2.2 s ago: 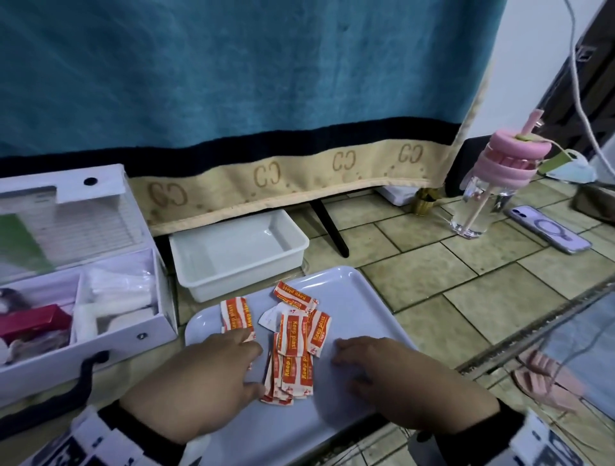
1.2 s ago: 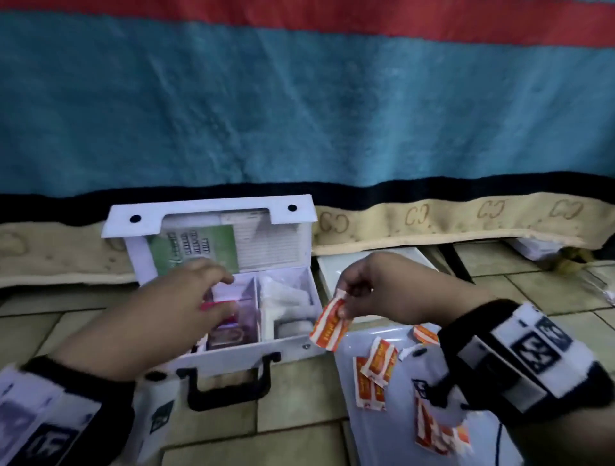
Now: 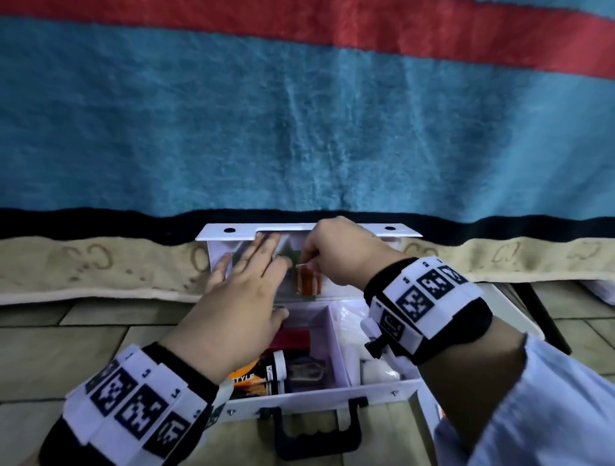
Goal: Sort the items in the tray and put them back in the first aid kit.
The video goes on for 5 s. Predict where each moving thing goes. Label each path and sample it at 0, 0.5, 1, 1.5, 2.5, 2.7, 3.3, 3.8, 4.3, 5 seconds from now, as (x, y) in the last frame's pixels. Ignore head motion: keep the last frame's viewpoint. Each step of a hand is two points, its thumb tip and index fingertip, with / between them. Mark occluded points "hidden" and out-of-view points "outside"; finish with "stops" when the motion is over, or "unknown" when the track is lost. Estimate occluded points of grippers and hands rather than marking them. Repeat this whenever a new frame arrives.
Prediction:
orange adhesive bandage packet: (471, 412) (471, 412) (471, 412) (466, 413) (340, 241) (331, 256) (332, 277) stops
orange adhesive bandage packet: (456, 438) (456, 438) (456, 438) (456, 438) (456, 438) (456, 438) (456, 438) (456, 438) (456, 433) (376, 313)
left hand: (292, 299)/(298, 255) (305, 296)/(302, 235) (354, 314)/(350, 258) (303, 283)/(300, 244) (281, 301)/(311, 253) (282, 297)/(313, 250) (284, 295)/(311, 248) (299, 285)/(307, 229) (295, 290)/(296, 246) (290, 295)/(302, 245)
right hand: (309, 262)/(299, 266) (337, 245)/(337, 245) (547, 455)/(531, 440) (471, 424)/(467, 384) (350, 229)/(341, 229) (335, 257)/(324, 254) (341, 260)/(330, 259) (359, 242)/(352, 242) outside/(437, 396) (383, 306)/(374, 309)

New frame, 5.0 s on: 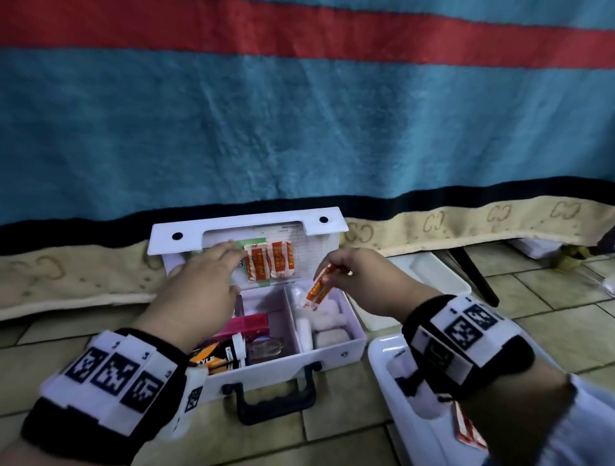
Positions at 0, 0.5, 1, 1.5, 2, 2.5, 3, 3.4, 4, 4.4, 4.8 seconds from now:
orange adhesive bandage packet: (320, 286) (295, 243) (298, 248) (300, 258) stops
orange adhesive bandage packet: hidden hidden hidden hidden (489, 378) (489, 378) (492, 372) (489, 364) (420, 308) (325, 218) (314, 230)
orange adhesive bandage packet: (487, 413) (487, 413) (487, 413) (487, 413) (487, 413) (487, 413) (496, 416) (480, 402) (365, 303) (291, 290) (291, 292)
left hand: (239, 280)/(247, 234) (244, 280)/(251, 240) (247, 281)/(251, 238) (247, 283)/(252, 238) (286, 267)/(285, 233) (449, 338)/(442, 313) (477, 401)/(473, 382) (464, 372)/(463, 367) (356, 303)/(349, 308) (285, 287)/(279, 291) (285, 287)/(276, 289)
right hand: (323, 278)/(316, 282) (303, 244)/(289, 236) (311, 234)/(290, 240) (312, 231)/(294, 237) (423, 240)/(409, 238) (505, 388)/(495, 361) (493, 382)/(513, 378) (510, 356)/(498, 350) (420, 298)/(419, 298) (326, 216)/(330, 218) (318, 222)/(306, 221)

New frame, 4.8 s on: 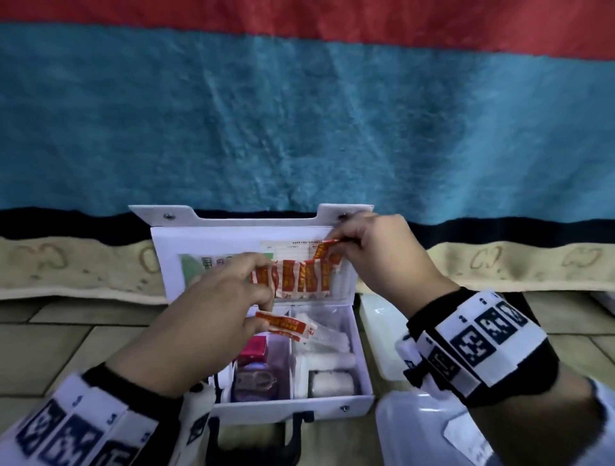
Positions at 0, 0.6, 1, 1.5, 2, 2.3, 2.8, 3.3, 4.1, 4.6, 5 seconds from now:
orange adhesive bandage packet: (328, 252) (321, 271) (319, 277) (328, 277) stops
orange adhesive bandage packet: (285, 327) (277, 329) (271, 324) (269, 303) (303, 246) (288, 251) (275, 271) (269, 276) (281, 282) stops
left hand: (281, 318)/(268, 321) (271, 322)/(263, 321) (268, 316)/(263, 316) (267, 301)/(250, 308) (258, 291)/(259, 235) (260, 295)/(265, 247) (254, 290)/(262, 249) (247, 289)/(258, 254) (275, 303)/(268, 238) outside/(454, 420) outside
right hand: (334, 243)/(320, 239) (326, 241)/(316, 249) (313, 257)/(306, 251) (315, 242)/(307, 251) (316, 252)/(309, 258) (298, 243)/(296, 235) (284, 255)/(270, 251) (281, 250)/(268, 253) (345, 251)/(341, 249) outside outside

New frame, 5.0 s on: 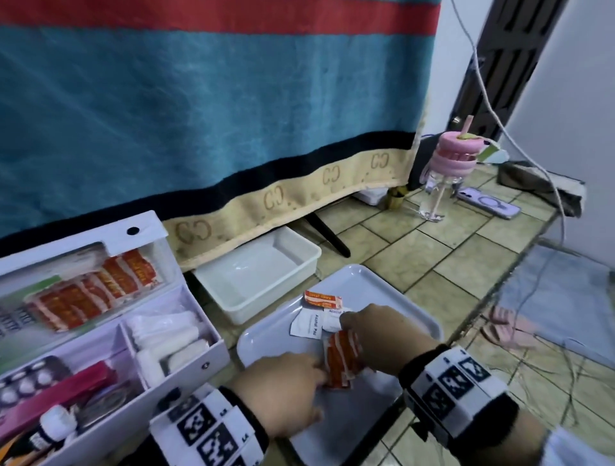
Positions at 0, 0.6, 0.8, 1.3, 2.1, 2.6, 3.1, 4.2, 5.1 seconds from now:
orange adhesive bandage packet: (346, 353) (348, 329) (321, 292) outside outside outside outside outside outside
left hand: (319, 413)/(328, 381) (316, 383)/(309, 363) (265, 348)/(262, 333) outside outside outside outside outside outside
right hand: (355, 340)/(344, 325) (359, 311)/(357, 320) (330, 279)/(341, 296) (5, 296)/(2, 301) outside outside outside outside outside

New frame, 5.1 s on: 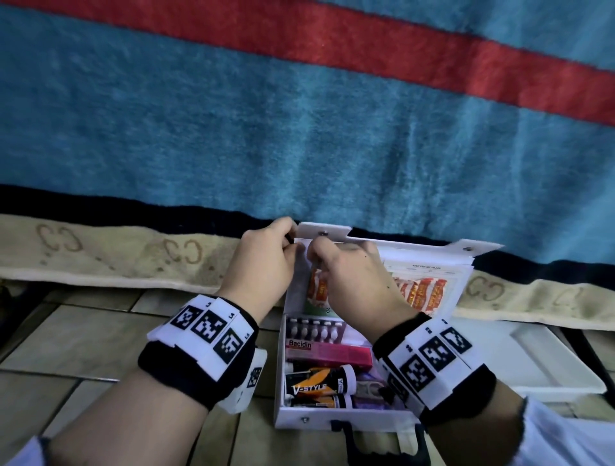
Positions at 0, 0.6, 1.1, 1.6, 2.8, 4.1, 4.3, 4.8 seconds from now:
orange adhesive bandage packet: hidden hidden (588, 445) (588, 445) outside (360, 264) (360, 259) (351, 276)
left hand: (298, 242)/(298, 243) (298, 257)/(293, 261) unknown
right hand: (327, 271)/(310, 258) (430, 272)/(441, 263) outside outside outside (376, 268)/(354, 262) (356, 257)/(351, 257) (357, 258)/(347, 266)

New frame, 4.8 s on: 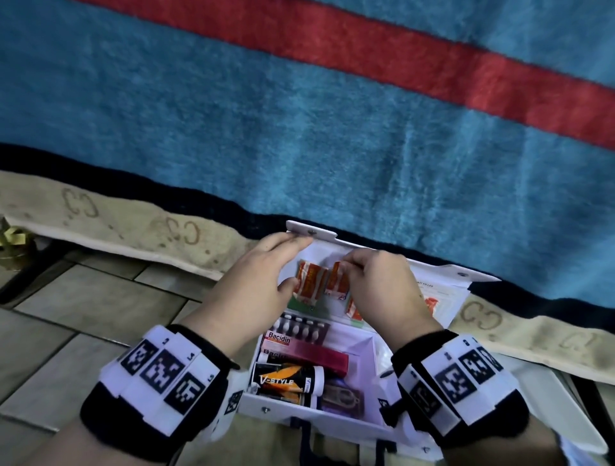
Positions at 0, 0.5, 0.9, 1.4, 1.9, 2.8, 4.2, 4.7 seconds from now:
orange adhesive bandage packet: outside outside outside outside outside outside outside (419, 356)
left hand: (297, 275)/(315, 229) (299, 274)/(315, 232) (302, 277)/(317, 236) (298, 275)/(316, 233) (316, 281)/(334, 240) (469, 459)/(446, 457) outside/(485, 462) (405, 337)/(408, 292)
right hand: (344, 262)/(334, 268) (340, 270)/(332, 277) (352, 280)/(330, 275) (350, 275)/(338, 277) (378, 280)/(371, 279) outside outside (431, 356)/(445, 363)

